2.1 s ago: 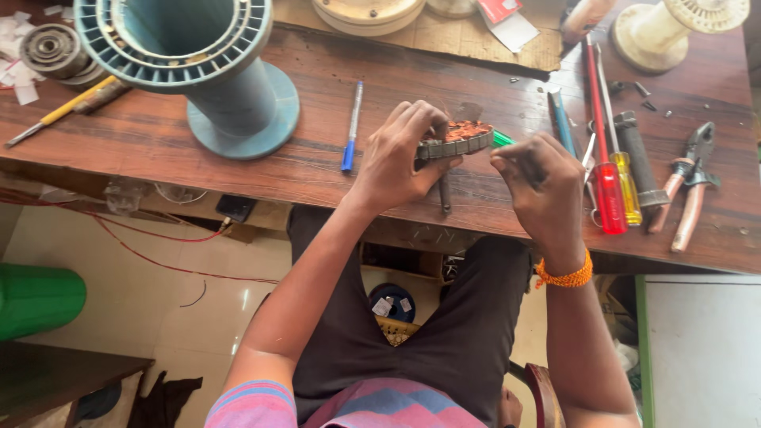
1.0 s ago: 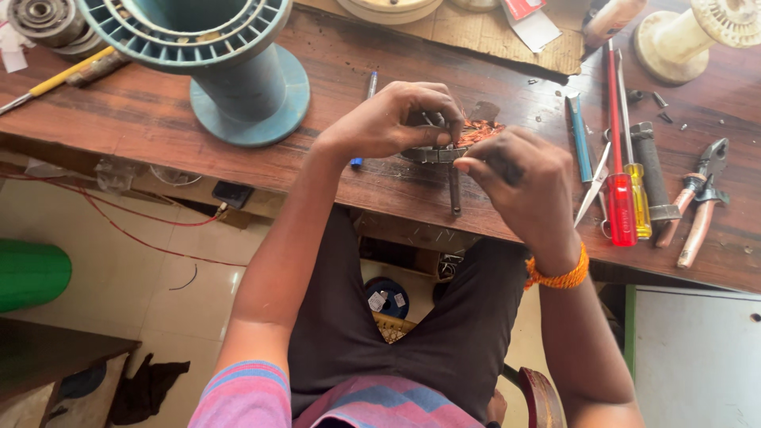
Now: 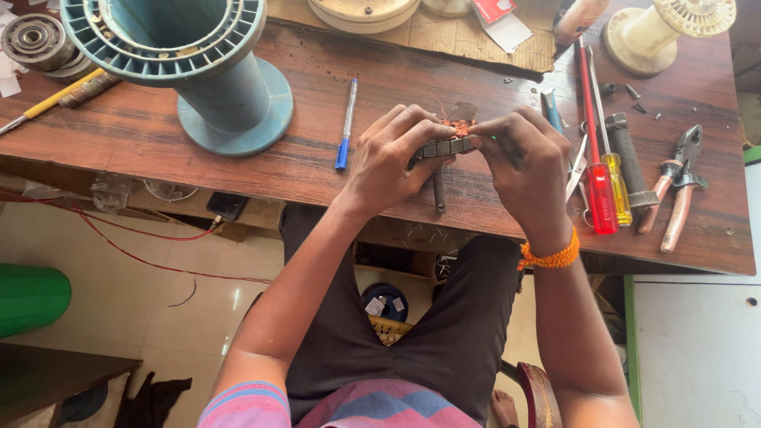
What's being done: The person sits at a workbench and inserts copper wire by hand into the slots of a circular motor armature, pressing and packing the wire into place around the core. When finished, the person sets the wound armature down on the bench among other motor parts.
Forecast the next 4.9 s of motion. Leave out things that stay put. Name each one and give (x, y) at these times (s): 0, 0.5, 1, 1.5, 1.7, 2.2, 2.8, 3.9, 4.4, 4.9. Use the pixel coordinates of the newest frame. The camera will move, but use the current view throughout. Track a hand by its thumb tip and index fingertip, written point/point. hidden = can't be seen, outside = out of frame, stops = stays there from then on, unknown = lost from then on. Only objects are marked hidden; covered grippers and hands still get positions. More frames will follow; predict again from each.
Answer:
circular motor armature with copper windings: (447, 141) (435, 136) (429, 139) (432, 141) (434, 141) (430, 142) (425, 139) (436, 140) stops
left hand: (453, 158)/(450, 133) (452, 121)/(453, 95) (421, 141)/(426, 127) (435, 165)/(421, 129) (437, 159)/(423, 127) (444, 163)/(421, 128) (418, 135)/(424, 127) (441, 159)/(425, 127) (443, 129)/(442, 127) (428, 143)/(434, 123)
right hand: (473, 137)/(479, 129) (442, 104)/(466, 100) (426, 162)/(437, 156) (435, 187)/(440, 188) (470, 173)/(475, 169) (447, 111)/(456, 106) (429, 150)/(441, 140) (454, 122)/(457, 116) (441, 102)/(466, 103) (422, 180)/(437, 177)

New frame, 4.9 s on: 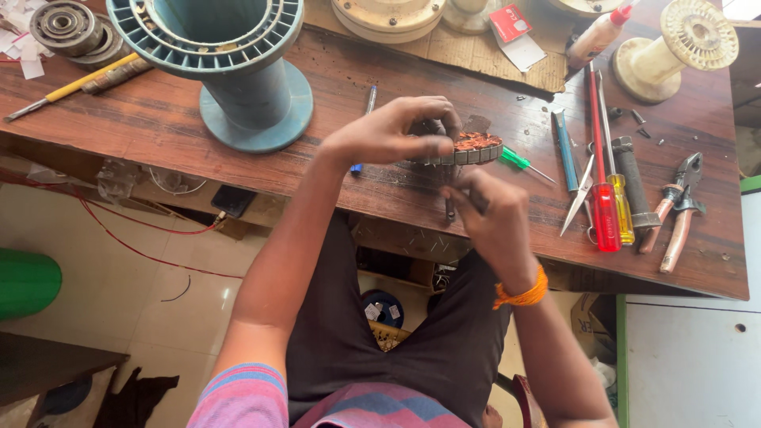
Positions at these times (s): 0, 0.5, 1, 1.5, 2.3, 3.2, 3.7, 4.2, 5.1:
left hand: (455, 155)/(460, 135) (471, 168)/(468, 141) (470, 175)/(463, 136) (456, 145)/(462, 138) (470, 168)/(470, 143) (472, 168)/(471, 138) (466, 145)/(468, 138) (449, 149)/(460, 135) (456, 166)/(463, 139)
right hand: (444, 189)/(459, 187) (505, 169)/(511, 164) (475, 129)/(483, 124) (476, 133)/(493, 132) (500, 176)/(504, 171) (487, 132)/(492, 130) (472, 129)/(486, 126) (452, 178)/(460, 175) (481, 154)/(486, 148)

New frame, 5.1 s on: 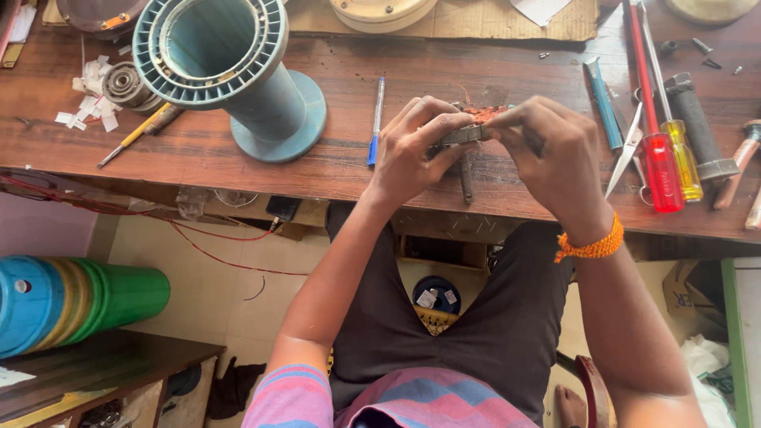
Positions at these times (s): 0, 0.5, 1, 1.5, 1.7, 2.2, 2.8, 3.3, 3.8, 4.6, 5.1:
left hand: (469, 146)/(470, 117) (471, 121)/(460, 86) (444, 134)/(451, 124) (478, 150)/(475, 113) (480, 143)/(468, 120) (483, 143)/(469, 116) (457, 130)/(465, 118) (474, 157)/(466, 116) (473, 146)/(466, 119) (477, 122)/(479, 116) (459, 129)/(469, 110)
right hand: (492, 129)/(496, 121) (465, 96)/(485, 88) (455, 148)/(465, 138) (487, 164)/(485, 161) (520, 145)/(526, 137) (477, 98)/(488, 94) (468, 139)/(483, 128) (473, 171)/(475, 164) (510, 128)/(518, 122) (478, 99)/(490, 93) (470, 170)/(467, 161)

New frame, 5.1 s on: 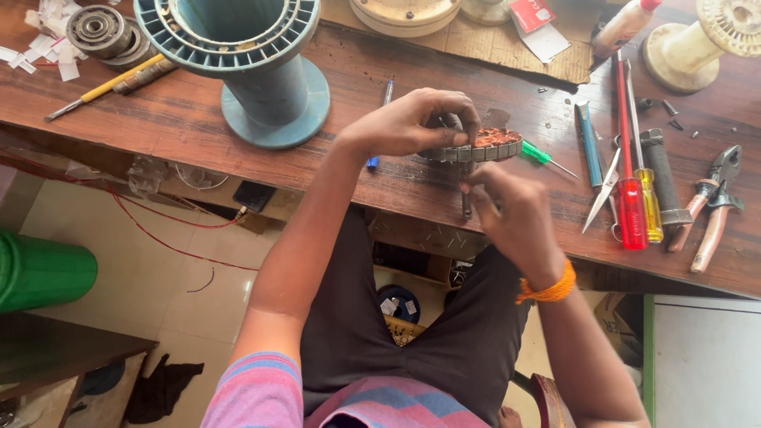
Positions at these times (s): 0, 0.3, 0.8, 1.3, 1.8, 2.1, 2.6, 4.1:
left hand: (469, 148)/(479, 131) (488, 166)/(485, 134) (484, 164)/(480, 138) (481, 139)/(480, 136) (466, 149)/(475, 132) (489, 171)/(488, 133) (479, 167)/(479, 139) (474, 182)/(481, 136)
right hand: (470, 189)/(469, 181) (502, 179)/(505, 176) (497, 133)/(508, 130) (474, 120)/(499, 116) (470, 178)/(480, 179) (490, 185)/(493, 187) (508, 147)/(521, 145) (479, 187)/(480, 183)

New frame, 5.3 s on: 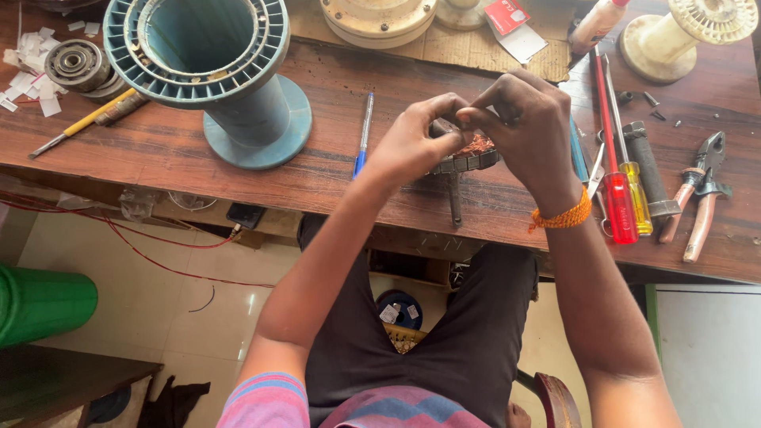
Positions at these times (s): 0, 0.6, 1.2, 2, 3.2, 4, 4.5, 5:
left hand: (474, 137)/(471, 130) (454, 161)/(461, 145) (468, 172)/(463, 146) (480, 147)/(483, 132) (462, 173)/(457, 144) (452, 155)/(461, 143) (462, 179)/(471, 130) (467, 170)/(461, 145)
right hand: (458, 111)/(480, 105) (459, 195)/(461, 192) (504, 164)/(516, 162) (471, 116)/(492, 115) (481, 145)/(490, 140) (467, 170)/(482, 160) (469, 199)/(470, 193) (505, 161)/(513, 159)

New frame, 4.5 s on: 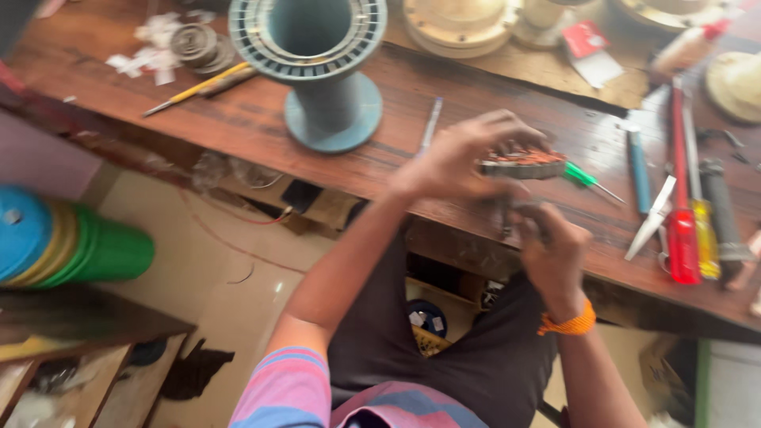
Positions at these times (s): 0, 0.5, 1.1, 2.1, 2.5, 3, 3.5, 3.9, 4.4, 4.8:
left hand: (519, 192)/(536, 145) (526, 185)/(524, 159) (533, 189)/(526, 161) (515, 169)/(522, 156) (514, 166)/(520, 153) (531, 185)/(531, 159) (537, 189)/(527, 161) (536, 164)/(539, 156) (525, 183)/(534, 153) (532, 187)/(527, 159)
right hand: (521, 216)/(523, 211) (566, 181)/(575, 181) (561, 175)/(574, 176) (522, 190)/(535, 188) (514, 191)/(521, 190) (564, 197)/(568, 190) (537, 147)/(547, 144) (528, 143)/(548, 141) (511, 211)/(521, 210) (576, 194)/(583, 188)

